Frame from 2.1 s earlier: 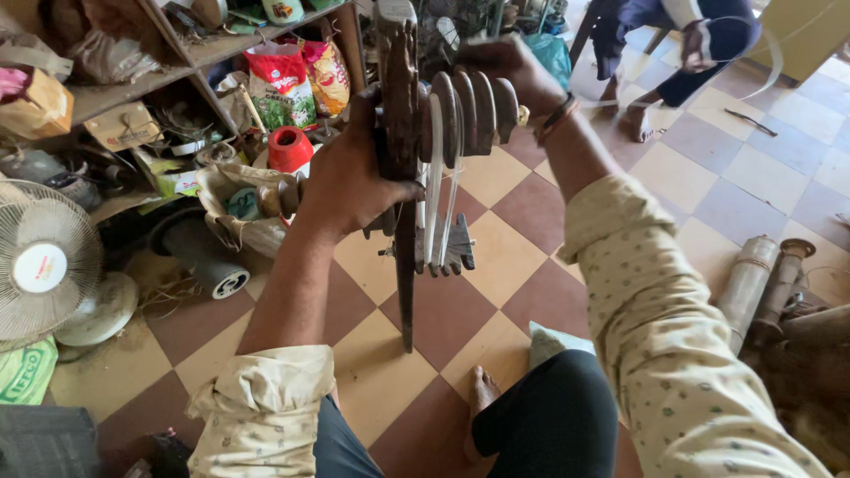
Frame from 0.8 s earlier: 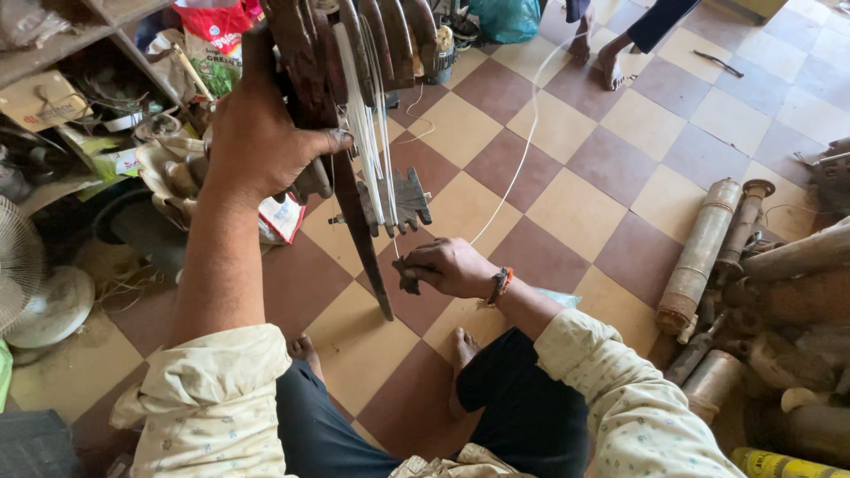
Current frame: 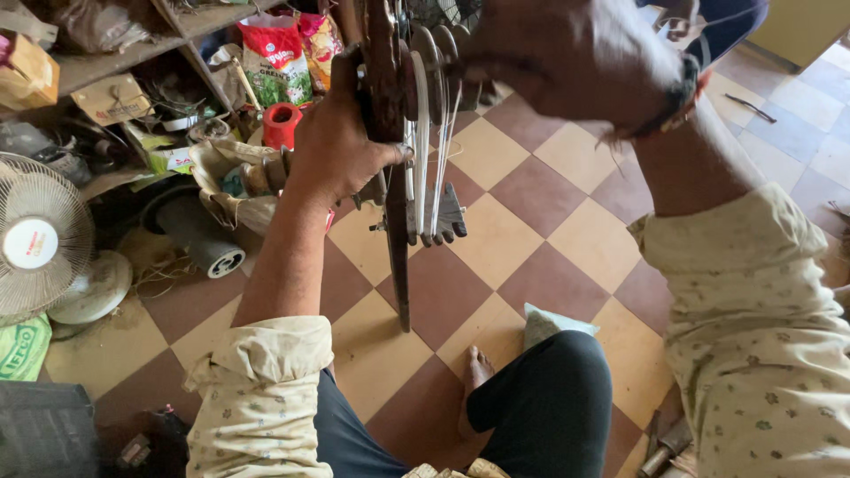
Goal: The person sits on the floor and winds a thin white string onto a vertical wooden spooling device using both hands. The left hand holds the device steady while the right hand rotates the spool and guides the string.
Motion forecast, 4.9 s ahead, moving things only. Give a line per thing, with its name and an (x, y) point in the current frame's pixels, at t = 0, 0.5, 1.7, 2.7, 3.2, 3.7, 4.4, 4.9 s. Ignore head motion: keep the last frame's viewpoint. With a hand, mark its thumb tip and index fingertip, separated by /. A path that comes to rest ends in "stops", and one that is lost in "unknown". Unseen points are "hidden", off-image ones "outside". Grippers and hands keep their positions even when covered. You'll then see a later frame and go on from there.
wooden coil winding frame with grooved spools: (409, 146) (405, 160) (390, 139) (395, 138) (391, 153) (387, 149) (390, 145) (400, 151)
thin white string: (426, 162) (408, 185) (415, 151) (414, 167) (413, 171) (397, 164) (407, 161) hidden
small dark rag: (475, 90) hidden (477, 272) hidden hidden (419, 260) (460, 273) hidden
left hand: (408, 148)/(364, 51) (402, 169)/(368, 75) (387, 141)/(337, 52) (389, 152)/(345, 50) (389, 163)/(348, 65) (383, 152)/(333, 60) (390, 152)/(346, 55) (399, 166)/(356, 59)
right hand: (485, 74)/(480, 62) (441, 99)/(430, 95) (478, 262)/(472, 256) unknown

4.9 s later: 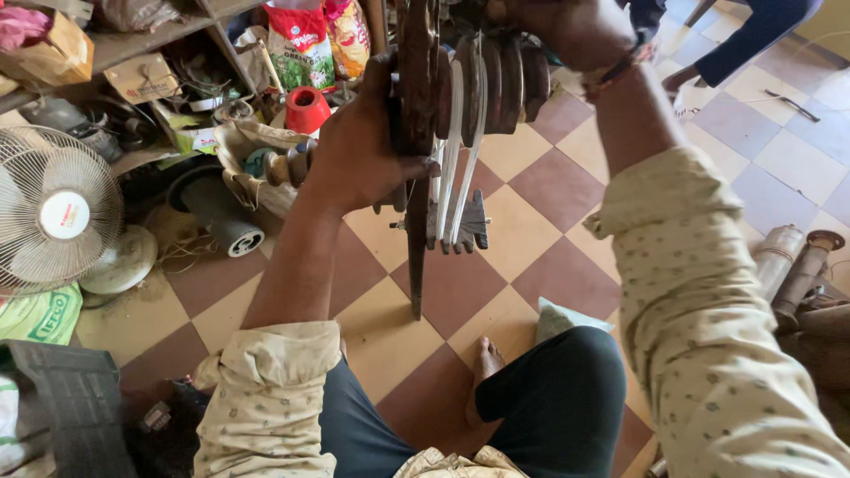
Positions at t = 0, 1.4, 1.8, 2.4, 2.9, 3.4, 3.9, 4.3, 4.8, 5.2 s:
wooden coil winding frame with grooved spools: (433, 153) (428, 148) (422, 157) (410, 147) (425, 146) (416, 158) (404, 149) (415, 140) (420, 156) (406, 160)
thin white string: hidden hidden (442, 174) (428, 156) (448, 161) (437, 173) (407, 164) (437, 157) (445, 172) (423, 174)
small dark rag: hidden hidden hidden (451, 287) (509, 71) (459, 201) (433, 269) (504, 222) (467, 233) (453, 237)
left hand: (430, 168)/(393, 53) (425, 155)/(387, 51) (419, 170)/(382, 66) (409, 153)/(360, 46) (421, 152)/(385, 48) (414, 172)/(377, 65) (402, 154)/(365, 62) (412, 145)/(367, 43) (421, 172)/(387, 58) (404, 172)/(366, 64)

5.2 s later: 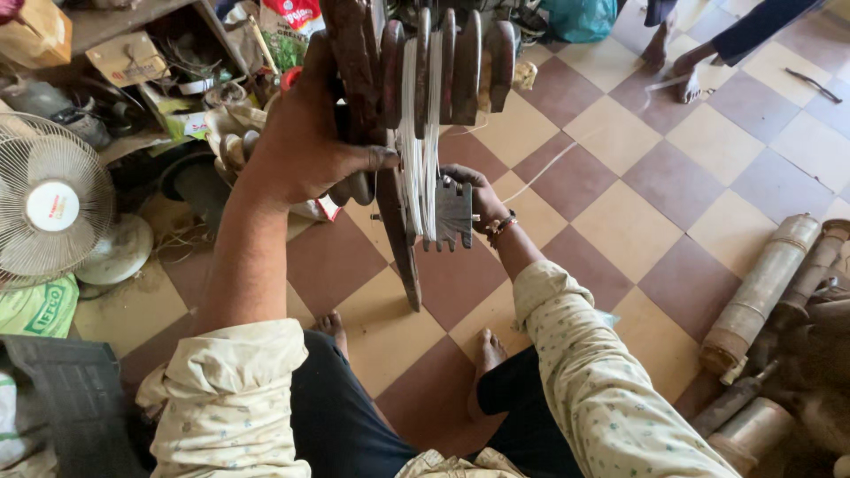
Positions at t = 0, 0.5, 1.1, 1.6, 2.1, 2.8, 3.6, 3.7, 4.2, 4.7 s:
wooden coil winding frame with grooved spools: (396, 146) (385, 122) (406, 112) (419, 106) (417, 111) (421, 128) (395, 136) (393, 133) (393, 113) (397, 124)
thin white string: (420, 159) (408, 130) (426, 127) (434, 128) (432, 133) (460, 145) (414, 150) (415, 146) (413, 129) (413, 136)
small dark rag: (451, 229) (440, 230) (459, 279) (514, 117) (510, 27) hidden hidden hidden (465, 246) (449, 237)
left hand: (394, 159)/(349, 35) (385, 128)/(332, 15) (403, 106)/outside (419, 111)/(374, 1) (422, 110)/(377, 13) (427, 137)/(384, 19) (389, 147)/(347, 34) (386, 135)/(348, 39) (389, 117)/(354, 45) (400, 134)/(350, 10)
right hand: (442, 177)/(432, 163) (434, 227)/(427, 223) (463, 275)/(453, 271) (563, 119)/(526, 104) outside (469, 73)/(456, 63) (440, 194)/(432, 195) (441, 207)/(437, 205) (465, 238)/(457, 229) unknown

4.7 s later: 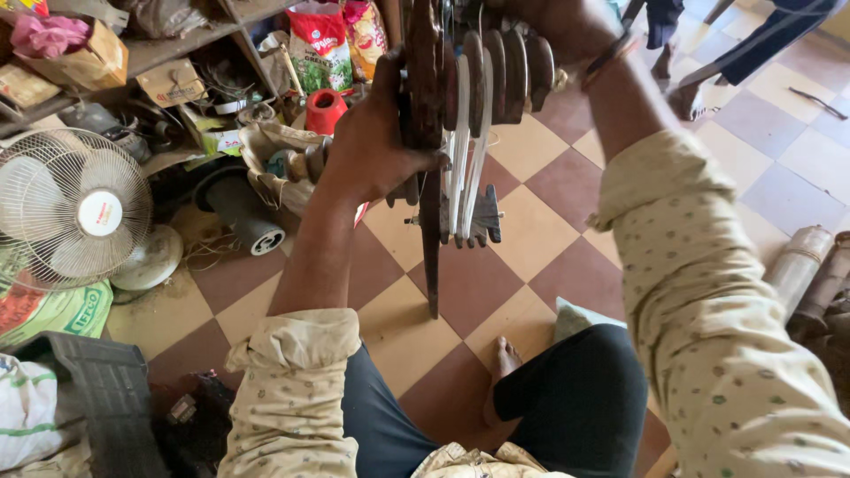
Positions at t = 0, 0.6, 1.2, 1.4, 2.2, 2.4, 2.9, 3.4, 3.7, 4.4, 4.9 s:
wooden coil winding frame with grooved spools: (438, 149) (422, 153) (446, 147) (446, 151) (422, 161) (431, 155) (429, 140) (434, 148) (425, 150) (426, 149) (447, 141)
thin white string: (448, 160) (442, 164) (467, 160) (469, 165) (425, 176) (444, 166) (448, 151) (459, 160) (449, 165) (446, 157) (467, 154)
small dark rag: (481, 257) (466, 251) (531, 141) (524, 20) hidden hidden (487, 270) (484, 271) (482, 272) (479, 274) (533, 44)
left hand: (440, 159)/(400, 46) (422, 161)/(381, 60) (450, 148)/(415, 53) (450, 164)/(418, 63) (414, 174)/(388, 76) (423, 163)/(392, 68) (424, 146)/(386, 56) (435, 157)/(399, 49) (424, 163)/(390, 65) (439, 168)/(400, 69) (448, 146)/(415, 66)

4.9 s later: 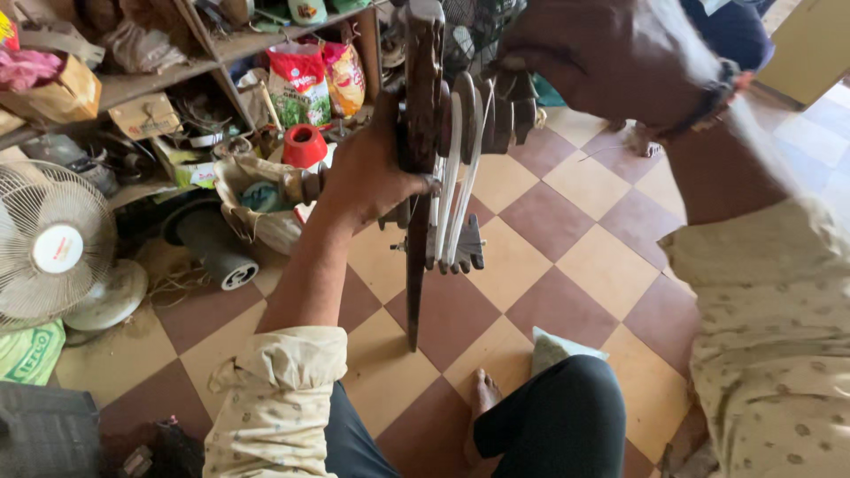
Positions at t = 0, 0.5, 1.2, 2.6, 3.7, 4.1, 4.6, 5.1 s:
wooden coil winding frame with grooved spools: (432, 175) (420, 187) (406, 172) (395, 182) (416, 188) (397, 186) (412, 177) (417, 189)
thin white string: (453, 189) (440, 202) (429, 180) (410, 191) (440, 200) (419, 193) (430, 192) (448, 200)
small dark rag: (515, 85) (476, 207) (443, 307) hidden hidden hidden (497, 301) hidden
left hand: (433, 180)/(400, 103) (420, 201)/(389, 104) (404, 178)/(367, 87) (394, 190)/(355, 101) (416, 200)/(380, 102) (392, 191)/(369, 133) (414, 179)/(386, 119) (422, 195)/(387, 102)
right hand: (526, 70)/(529, 57) (452, 178)/(446, 174) (450, 297)/(443, 295) (431, 247)/(422, 244) (458, 129)/(449, 123) (444, 249)/(433, 250) (500, 295)/(492, 283) (465, 98)/(454, 91)

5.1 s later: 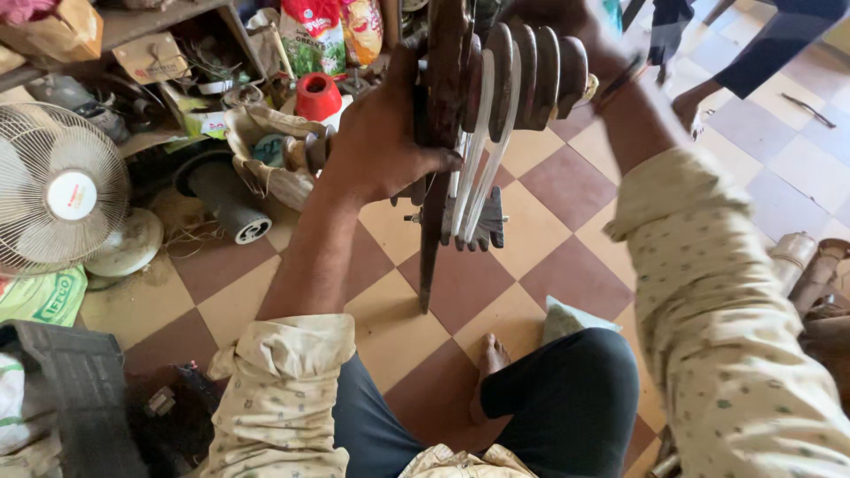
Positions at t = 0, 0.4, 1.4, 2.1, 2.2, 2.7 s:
wooden coil winding frame with grooved spools: (449, 149) (426, 160) (436, 143) (421, 149) (424, 148) (410, 177)
thin white string: (477, 162) (452, 163) (469, 155) (440, 161) (439, 161) (431, 171)
left hand: (454, 155)/(420, 41) (426, 156)/(408, 123) (441, 153)/(400, 25) (414, 162)/(382, 61) (413, 162)/(384, 69) (399, 146)/(391, 145)
right hand: (505, 43)/(493, 33) (463, 176)/(448, 177) (519, 15)/(512, 14) (452, 171)/(442, 169) (456, 177)/(447, 174) (461, 269)/(457, 267)

